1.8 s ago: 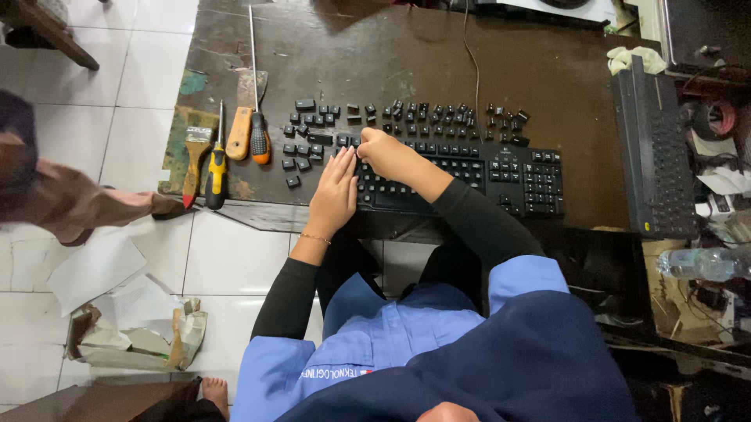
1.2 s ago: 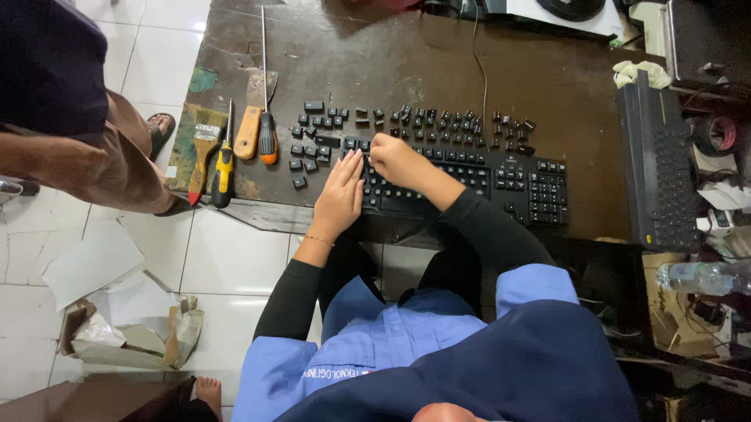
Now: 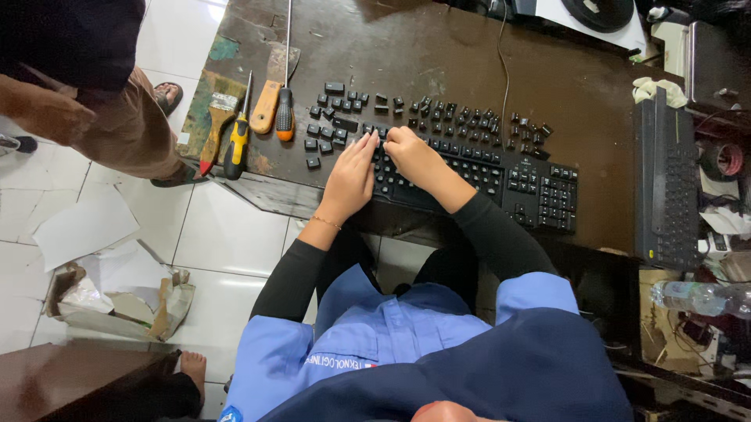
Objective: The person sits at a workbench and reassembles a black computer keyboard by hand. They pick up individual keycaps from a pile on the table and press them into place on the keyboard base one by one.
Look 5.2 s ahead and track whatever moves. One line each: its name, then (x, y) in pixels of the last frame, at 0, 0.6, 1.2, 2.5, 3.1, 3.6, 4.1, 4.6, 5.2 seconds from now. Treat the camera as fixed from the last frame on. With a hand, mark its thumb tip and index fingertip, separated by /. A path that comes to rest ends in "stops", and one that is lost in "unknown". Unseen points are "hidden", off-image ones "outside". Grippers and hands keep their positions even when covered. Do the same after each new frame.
black keycap: hidden (426, 101) (426, 101) (423, 81) (397, 146) (396, 145) (397, 147) hidden hidden
left hand: (372, 164)/(378, 137) (376, 173)/(382, 146) (374, 170)/(383, 142) (369, 169)/(381, 149) (380, 169)/(393, 147) (378, 168)/(393, 149) (381, 171)/(396, 152) (384, 173)/(397, 149) (377, 162)/(393, 135)
right hand: (386, 149)/(391, 154) (387, 159)/(385, 159) (435, 98)/(428, 97) (427, 86)/(424, 84) (399, 152)/(399, 153) (398, 152)/(399, 153) (403, 158)/(399, 157) (421, 130)/(415, 133) (443, 111)/(440, 104)

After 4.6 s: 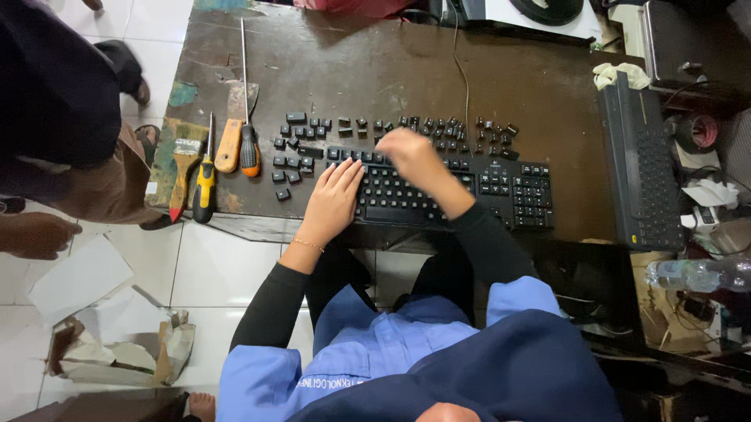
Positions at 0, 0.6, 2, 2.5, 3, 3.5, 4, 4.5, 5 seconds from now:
black keycap: (404, 121) (402, 119) (364, 168) (370, 170) (372, 170) hidden hidden hidden hidden
black keycap: hidden hidden (413, 121) (413, 121) (413, 121) (413, 121) (412, 113) (410, 115) (398, 135)
right hand: (384, 148)/(378, 152) (408, 124)/(404, 118) (378, 168)/(372, 165) (375, 173)/(373, 172) (378, 179)/(377, 182) (419, 123)/(414, 120) (414, 114)/(410, 112) (418, 118)/(413, 116) (403, 145)/(397, 133)

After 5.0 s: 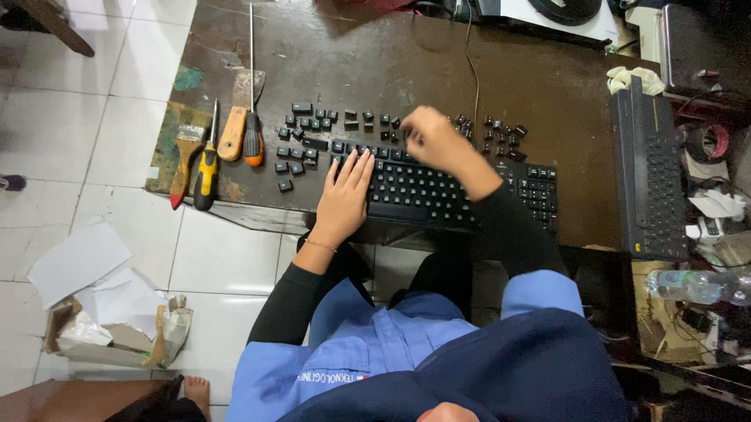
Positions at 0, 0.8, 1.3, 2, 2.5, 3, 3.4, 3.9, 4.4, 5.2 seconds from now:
black keycap: (406, 130) (388, 164) stops
left hand: (360, 192)/(374, 157) (369, 192)/(384, 170) (371, 194)/(387, 173) (374, 190)/(388, 172) (365, 192)/(383, 170) (359, 192)/(377, 165) (362, 194)/(378, 167) (361, 194)/(377, 167) (366, 193)/(383, 168) (372, 195)/(389, 170)
right hand: (411, 141)/(405, 128) (394, 170)/(398, 175) (395, 175)/(393, 175) (392, 171)/(396, 177) (395, 168)/(396, 172) (393, 170)/(393, 171) (397, 167)/(397, 165) (393, 168)/(393, 168) (392, 171)/(399, 178) (399, 178)/(392, 175)

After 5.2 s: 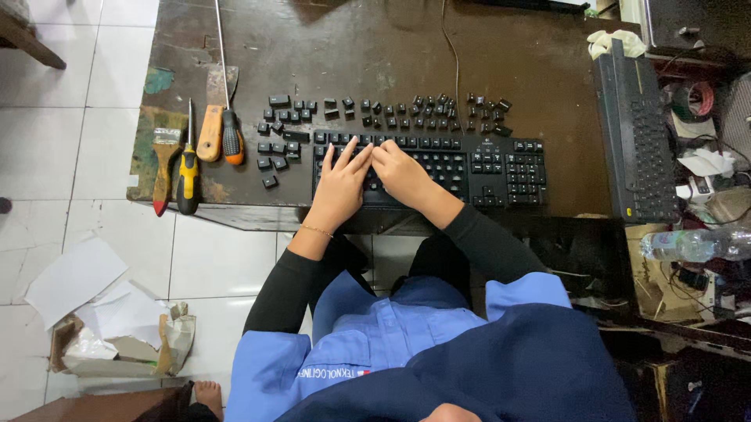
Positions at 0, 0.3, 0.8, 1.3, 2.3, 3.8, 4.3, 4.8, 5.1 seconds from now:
black keycap: hidden hidden (417, 98) (411, 93) (383, 148) hidden hidden hidden hidden
left hand: (357, 183)/(372, 155) (357, 181)/(372, 153) (353, 179)/(371, 149) (357, 175)/(370, 151) (374, 162)/(381, 154) (362, 163)/(377, 143) (352, 164)/(366, 143) (359, 159)/(373, 138) (359, 159)/(372, 138)
right hand: (382, 162)/(375, 160) (397, 129)/(390, 131) (423, 106)/(419, 97) (415, 97)/(413, 92) (386, 153)/(387, 157) (434, 95)/(431, 95) (437, 90)/(435, 89) (428, 99)/(427, 97) (427, 104)/(426, 101)

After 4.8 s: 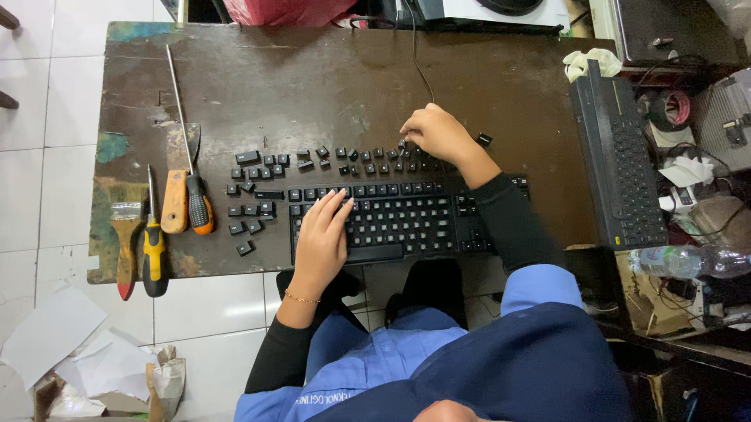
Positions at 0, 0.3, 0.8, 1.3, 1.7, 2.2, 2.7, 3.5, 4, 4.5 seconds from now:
black keycap: (402, 143) (402, 142) (395, 134) (398, 128) (374, 199) (372, 202) (375, 201) (374, 202) hidden hidden
left hand: (340, 222)/(353, 201) (340, 222)/(352, 201) (351, 216)/(363, 200) (348, 219)/(360, 204) (354, 216)/(362, 203) (361, 218)/(372, 206) (361, 215)/(374, 204) (364, 217)/(374, 206) (371, 223)/(377, 206) (365, 221)/(373, 207)
right hand: (408, 139)/(407, 137) (407, 143)/(406, 140) (396, 140)/(397, 134) (399, 134)/(397, 127) (380, 201)/(373, 196) (380, 207)/(378, 208) (381, 207)/(380, 208) (380, 206)/(378, 209) (428, 140)/(419, 143) (420, 129)/(414, 125)

